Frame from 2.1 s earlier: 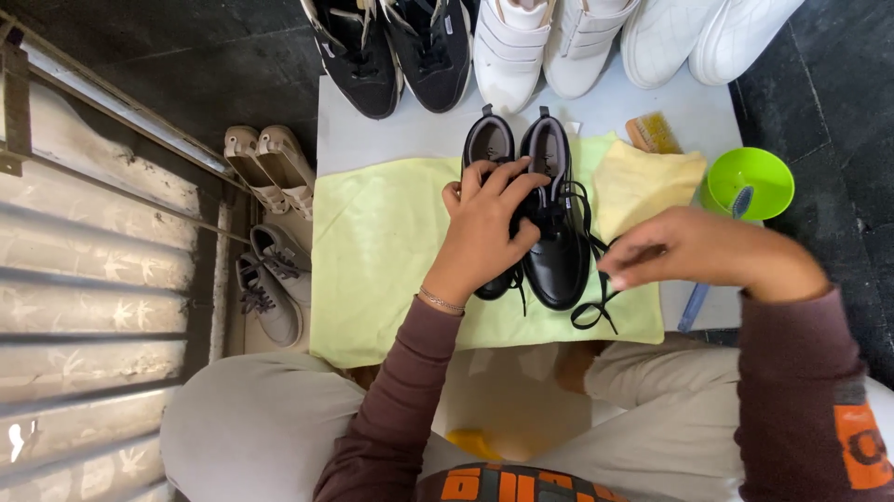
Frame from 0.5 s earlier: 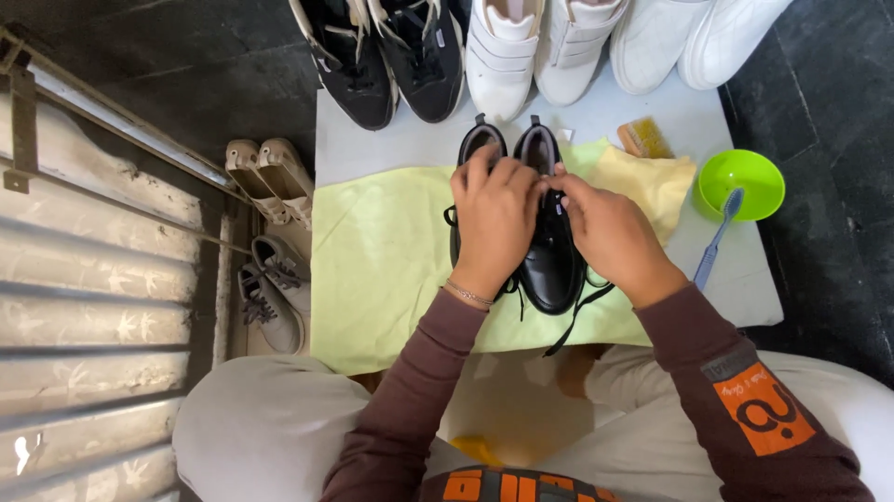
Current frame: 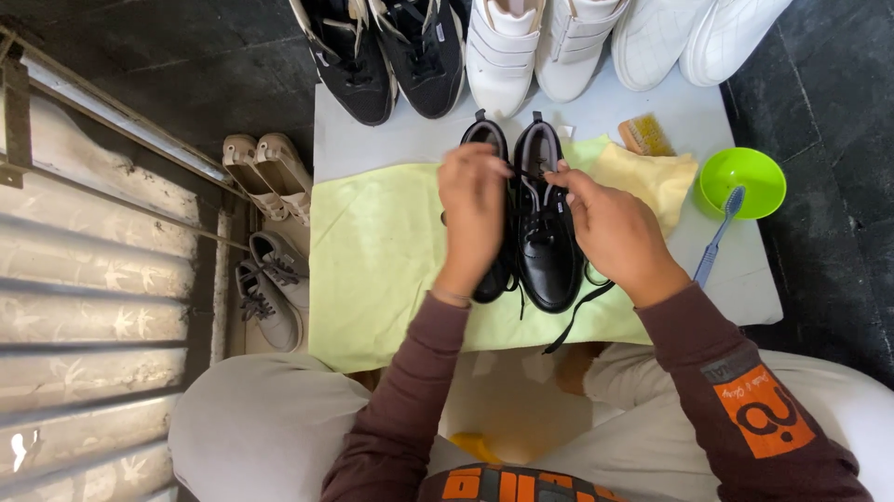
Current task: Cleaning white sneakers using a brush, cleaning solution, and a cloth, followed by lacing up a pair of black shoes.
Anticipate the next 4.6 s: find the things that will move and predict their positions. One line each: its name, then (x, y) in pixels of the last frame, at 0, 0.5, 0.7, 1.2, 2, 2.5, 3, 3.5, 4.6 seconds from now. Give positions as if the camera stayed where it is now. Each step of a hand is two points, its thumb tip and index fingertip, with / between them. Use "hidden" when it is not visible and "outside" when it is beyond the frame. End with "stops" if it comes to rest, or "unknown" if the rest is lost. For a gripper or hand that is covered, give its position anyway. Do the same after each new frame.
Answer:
black shoelace: (545, 223) (528, 228) (541, 235) (549, 228) (580, 224) (552, 222) (585, 225) (551, 222) (591, 240)
left hand: (496, 166)/(504, 178) (425, 249)/(439, 237) (518, 247)/(521, 223) (538, 240)/(540, 188) (538, 250)/(536, 189) (538, 253)/(539, 188) (531, 246)/(534, 189) (530, 248)/(536, 187) (536, 223)/(537, 190)
right hand: (575, 198)/(557, 182) (568, 204)/(550, 178) (559, 203)/(552, 172) (556, 213)/(563, 204) (610, 192)/(613, 201) (553, 200)/(556, 200) (650, 194)/(645, 165) (571, 195)/(567, 194) (617, 254)/(615, 258)

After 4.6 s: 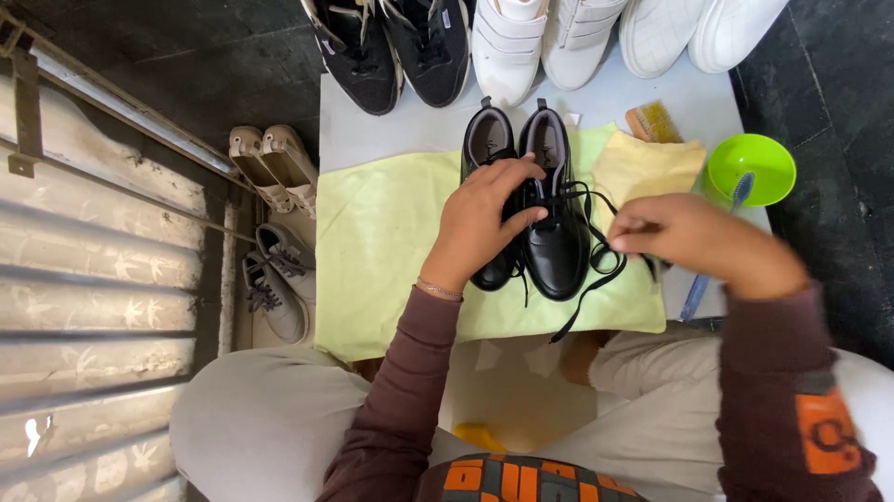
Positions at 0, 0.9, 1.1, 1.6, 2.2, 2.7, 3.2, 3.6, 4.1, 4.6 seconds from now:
black shoelace: (595, 230) (573, 228) (587, 255) (551, 216) (555, 215) (535, 209) (548, 213) (546, 211) (484, 218) (495, 222)
left hand: (539, 212)/(540, 179) (539, 202)/(539, 199) (559, 201)/(541, 202) (531, 192)/(533, 198) (553, 205)/(541, 185) (472, 166)/(480, 168) (540, 192)/(538, 165) (538, 183)/(532, 190) (360, 160)/(370, 176) (460, 200)/(448, 204)
right hand: (621, 243)/(619, 248) (571, 191)/(568, 175) (563, 192)/(560, 178) (560, 194)/(554, 174) (553, 201)/(549, 173) (554, 201)/(551, 174) (553, 202)/(550, 172) (554, 201)/(550, 177) (554, 201)/(550, 179) (569, 198)/(564, 178)

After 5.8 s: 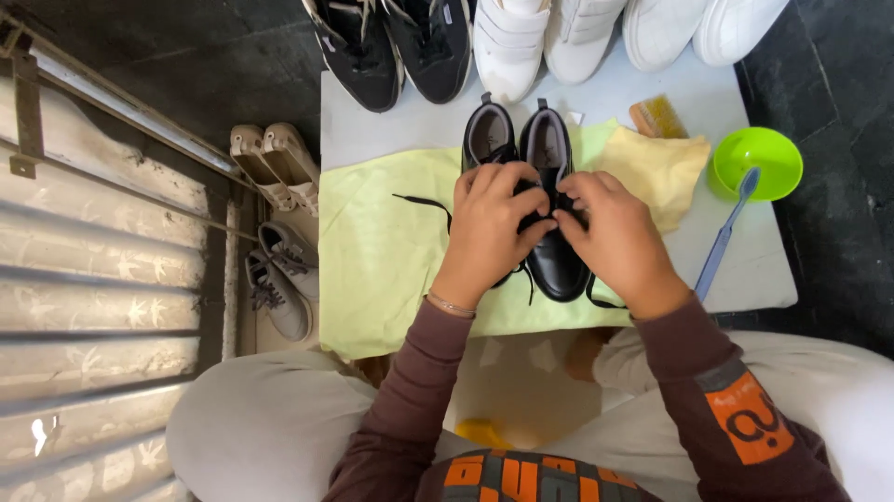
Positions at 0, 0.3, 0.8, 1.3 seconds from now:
left hand: (547, 222)/(540, 210) (545, 210)/(534, 216) (530, 205)/(520, 206) (530, 213)/(527, 208)
right hand: (557, 214)/(566, 189) (573, 205)/(581, 195) (593, 206)/(587, 200) (582, 198)/(584, 202)

